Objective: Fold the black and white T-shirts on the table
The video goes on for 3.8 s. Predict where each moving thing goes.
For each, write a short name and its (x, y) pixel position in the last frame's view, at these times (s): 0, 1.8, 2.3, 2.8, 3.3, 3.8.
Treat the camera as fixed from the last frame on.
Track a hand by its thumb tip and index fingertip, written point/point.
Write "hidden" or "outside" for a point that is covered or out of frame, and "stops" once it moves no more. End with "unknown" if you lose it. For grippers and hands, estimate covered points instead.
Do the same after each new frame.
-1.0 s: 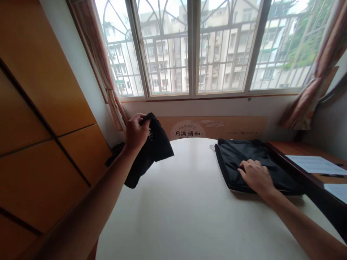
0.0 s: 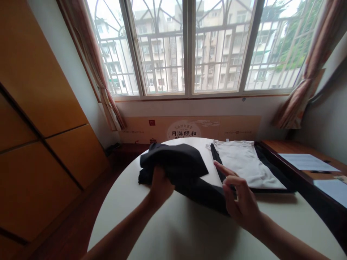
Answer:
black T-shirt: (182, 172) (135, 179) stops
off-white T-shirt: (245, 164) (219, 171) (150, 141) (150, 150) (150, 161) (150, 161)
black T-shirt: (274, 166) (274, 166) (274, 166) (245, 163) (230, 156) (222, 146)
right hand: (224, 187)/(223, 188) (253, 179)/(254, 177) (231, 165)/(231, 160) (243, 166)/(245, 167) (233, 159)/(231, 160) (256, 113)/(254, 117)

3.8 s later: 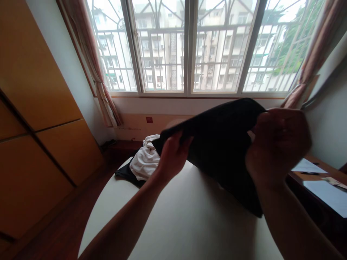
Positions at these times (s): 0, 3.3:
black T-shirt: (225, 144) (151, 152)
left hand: (191, 134)/(191, 134) (188, 174)/(190, 172)
right hand: (256, 114)/(255, 118) (217, 152)/(220, 157)

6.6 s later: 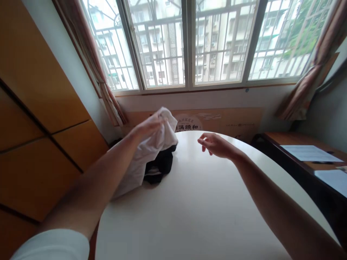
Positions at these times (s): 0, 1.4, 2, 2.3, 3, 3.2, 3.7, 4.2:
right hand: (199, 141)/(201, 145) (201, 189)/(203, 193) (192, 202)/(188, 177) (193, 208)/(188, 178) stops

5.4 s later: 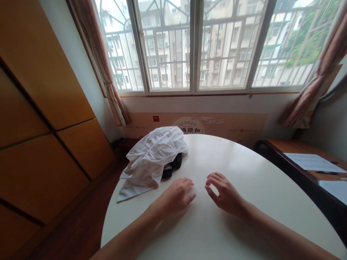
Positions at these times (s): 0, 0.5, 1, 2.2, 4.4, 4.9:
white T-shirt: (153, 156) (151, 157) (157, 158) (192, 190) (209, 169) (214, 174)
left hand: (196, 196)/(196, 188) (177, 159)/(178, 158) (190, 154)/(193, 156) (195, 173)/(192, 178) (185, 131)/(181, 134) (202, 163)/(201, 163)
right hand: (205, 188)/(204, 188) (206, 189)/(218, 200) (205, 182)/(212, 183) (241, 210)/(227, 195) (250, 166)/(254, 166) (257, 159)/(257, 161)

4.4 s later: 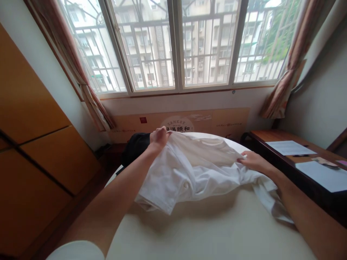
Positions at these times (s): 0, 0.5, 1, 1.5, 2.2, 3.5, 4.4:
white T-shirt: (198, 170) (204, 174) (202, 172) (200, 168) (199, 166) (201, 166) (201, 185)
left hand: (170, 133)/(167, 136) (191, 165)/(190, 164) (196, 158)/(192, 149) (187, 151)/(183, 145) (190, 160)/(190, 159) (188, 182)/(200, 181) (176, 259)/(162, 236)
right hand: (237, 161)/(240, 161) (243, 153)/(243, 155) (213, 173)/(209, 164) (220, 163)/(222, 157) (210, 176)/(210, 172) (204, 190)/(200, 179) (229, 208)/(224, 212)

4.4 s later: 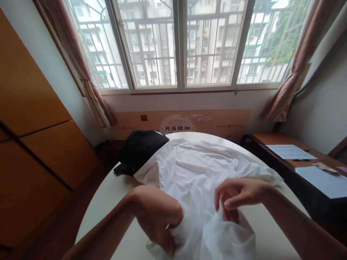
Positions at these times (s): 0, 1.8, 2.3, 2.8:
left hand: (169, 258)/(156, 234) (184, 148)/(180, 146) (184, 145)/(175, 139) (195, 155)/(190, 147)
right hand: (226, 208)/(220, 212) (200, 147)/(199, 145) (197, 145)/(201, 138) (197, 162)/(196, 152)

